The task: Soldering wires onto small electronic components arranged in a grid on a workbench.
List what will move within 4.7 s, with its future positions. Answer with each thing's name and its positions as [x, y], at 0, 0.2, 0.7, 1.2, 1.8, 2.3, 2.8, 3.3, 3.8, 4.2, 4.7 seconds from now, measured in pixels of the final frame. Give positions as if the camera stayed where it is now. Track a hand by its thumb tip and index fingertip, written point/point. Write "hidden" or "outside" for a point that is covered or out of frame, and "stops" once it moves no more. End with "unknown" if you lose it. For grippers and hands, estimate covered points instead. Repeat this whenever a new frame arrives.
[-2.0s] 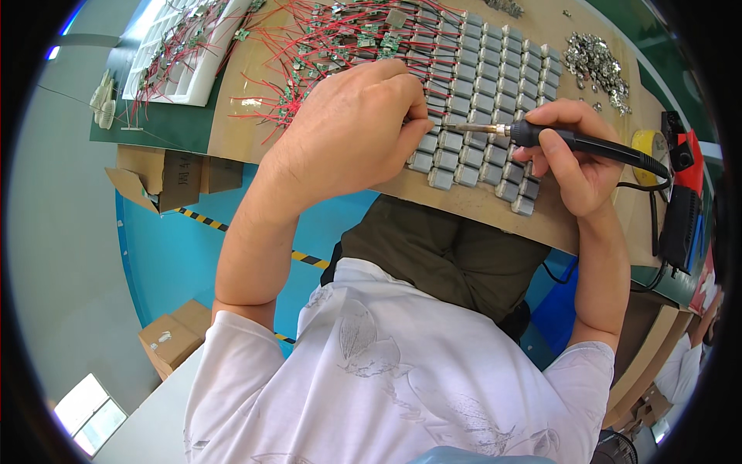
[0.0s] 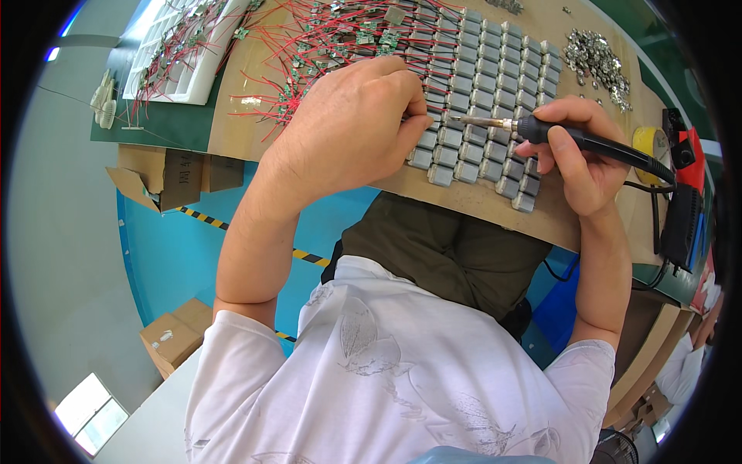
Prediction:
black soldering iron: [556, 133] [557, 132] [565, 120] [575, 115] [571, 102] [571, 99] [570, 104] [570, 104] [567, 107] [569, 105] [576, 107]
small green circuit board with red and black leads: hidden hidden hidden hidden hidden [441, 114] [495, 161] [494, 167] [497, 172] [502, 169] [523, 169]
left hand: [420, 118]/[407, 110] [418, 118]/[407, 112] [420, 110]/[414, 90] [322, 33]/[316, 19] [183, 42]/[177, 41] [446, 128]/[446, 100] [492, 163]/[498, 142] [512, 132]/[520, 145] [511, 146]/[514, 149] [513, 146]/[514, 145] [515, 170]/[517, 159]
right hand: [553, 130]/[541, 110] [554, 129]/[542, 109] [562, 114]/[549, 93] [577, 116]/[563, 89] [571, 107]/[558, 76] [558, 106]/[548, 82] [531, 130]/[549, 96] [532, 130]/[549, 97] [530, 132]/[542, 99] [534, 132]/[547, 98] [542, 131]/[567, 102]

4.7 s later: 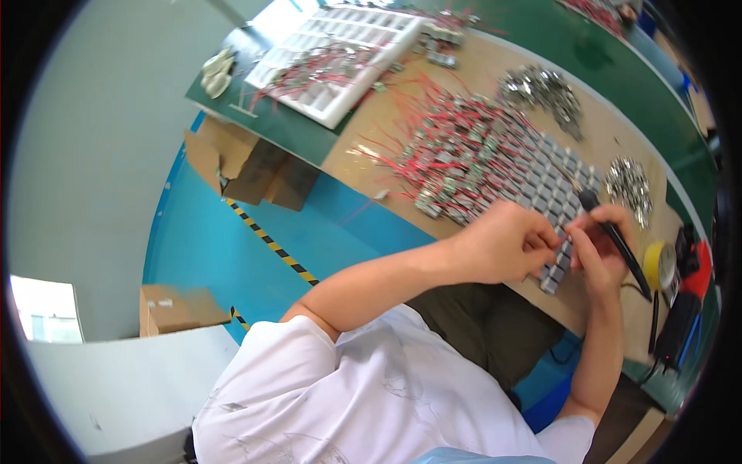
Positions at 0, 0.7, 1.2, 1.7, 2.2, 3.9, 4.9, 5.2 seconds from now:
black soldering iron: [601, 217] [655, 220] [651, 287] [645, 284] [643, 283] [632, 273] [624, 268] [637, 281]
small green circuit board with red and black leads: [554, 258] hidden hidden hidden hidden [584, 264] [584, 280] [583, 277]
left hand: [548, 257]/[552, 250] [276, 117]/[276, 117] [253, 76]/[251, 79] [262, 68]/[260, 71] [246, 67]/[248, 73] [257, 53]/[255, 56] [191, 65]/[197, 62] [199, 116]/[205, 99]
right hand: [574, 232]/[595, 212] [636, 225]/[650, 209] [644, 268]/[650, 261] [637, 262]/[641, 261] [640, 260]/[656, 253] [616, 258]/[630, 254] [612, 255]/[618, 245] [631, 273]/[635, 263]

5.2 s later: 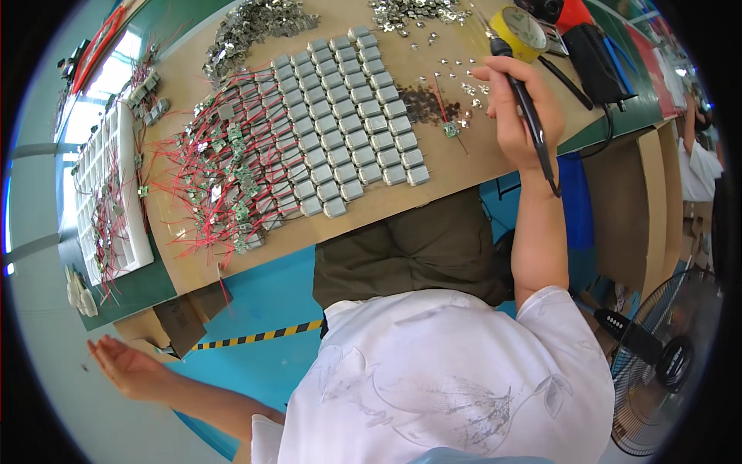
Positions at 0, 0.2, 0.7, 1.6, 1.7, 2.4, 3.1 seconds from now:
black soldering iron: [512, 75] [532, 94] [522, 143] [494, 118] [490, 120] [483, 134] [548, 131]
small green circuit board with red and black leads: [451, 129] [451, 129] [451, 129] [451, 129] [451, 129] [449, 145] [454, 147]
short red wire: hidden hidden [469, 194] [438, 152] [438, 151] [445, 149] hidden
left hand: [100, 354]/[91, 337] [214, 323]/[201, 273] [461, 215]/[462, 194] [438, 162]/[431, 157] [438, 161]/[430, 156] [439, 157]/[442, 162] [437, 157]/[442, 166]
right hand: [498, 75]/[492, 63] [515, 96]/[513, 79] [495, 173]/[503, 147] [479, 127]/[477, 115] [476, 125]/[473, 114] [467, 144]/[465, 130] [552, 116]/[533, 112]

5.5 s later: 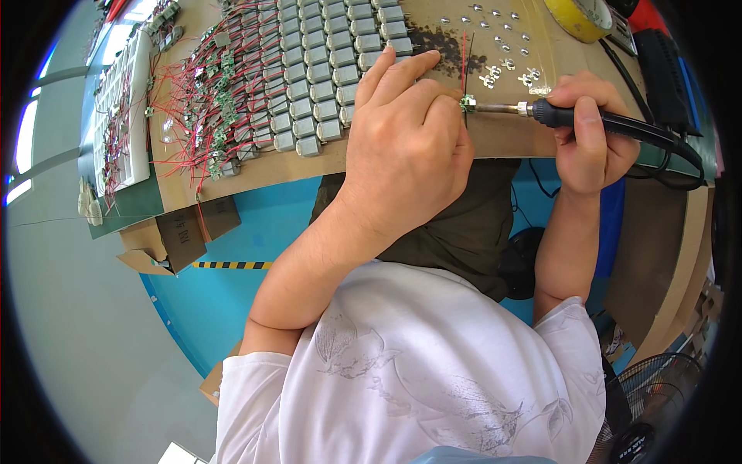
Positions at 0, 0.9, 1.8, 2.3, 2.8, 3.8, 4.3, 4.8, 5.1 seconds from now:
black soldering iron: [576, 118] [539, 42] [508, 39] [527, 24] [483, 34] [380, 122] [405, 27] [411, 54] [408, 70]
small green circuit board with red and black leads: [468, 103] [468, 103] [465, 106] [469, 93] [397, 150] [296, 199] hidden hidden hidden
left hand: [449, 114]/[450, 123] [450, 120]/[453, 111] [450, 117]/[451, 121] [445, 134]/[441, 109] [402, 125]/[407, 104] [324, 175]/[319, 167] [274, 118]/[266, 117] [277, 111]/[268, 113] [279, 110]/[269, 113]
right hand: [579, 99]/[559, 97] [501, 43]/[503, 14] [464, 52]/[471, 16] [473, 46]/[483, 2] [427, 85]/[444, 22] [353, 162]/[341, 133] [402, 31]/[381, 8] [400, 52]/[387, 37] [399, 60]/[383, 51]

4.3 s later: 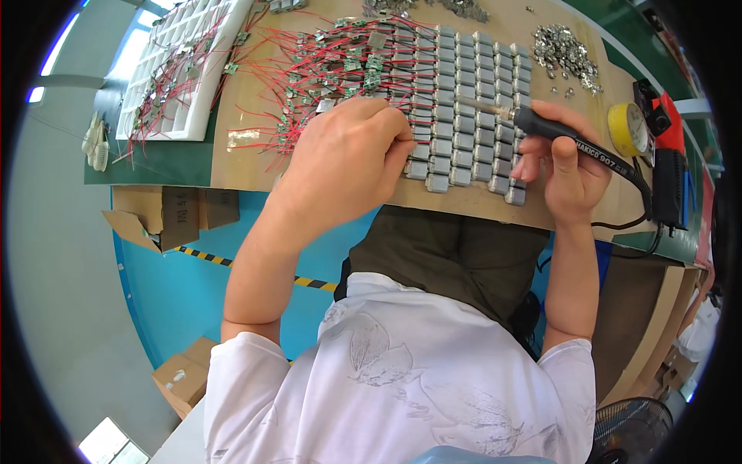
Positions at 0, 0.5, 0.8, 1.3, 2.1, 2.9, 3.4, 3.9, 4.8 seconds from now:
black soldering iron: [554, 132] [542, 147] [535, 156] [531, 158] [531, 159] [530, 161] [529, 161] [538, 162] [539, 163]
right hand: [558, 138]/[537, 104] [538, 143]/[526, 124] [531, 146]/[520, 133] [526, 153]/[519, 138] [525, 159]/[519, 141] [525, 161]/[519, 144] [523, 160]/[517, 144] [535, 153]/[527, 139] [534, 154]/[527, 142]

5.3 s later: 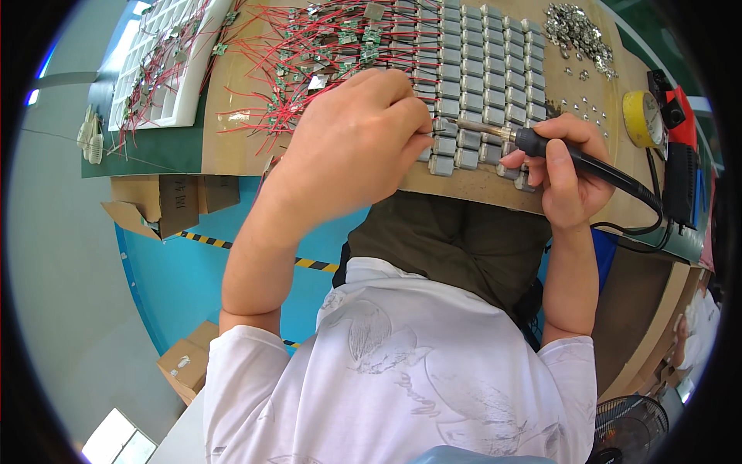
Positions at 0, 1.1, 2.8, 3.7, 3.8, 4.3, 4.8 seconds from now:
black soldering iron: [554, 148] [549, 160] [545, 161] [564, 152] [566, 153] [581, 141] [578, 138]
right hand: [549, 139]/[540, 124] [541, 154]/[537, 140] [537, 158]/[533, 140] [559, 146]/[553, 130] [566, 149]/[558, 129] [580, 137]/[573, 116] [576, 130]/[569, 113]

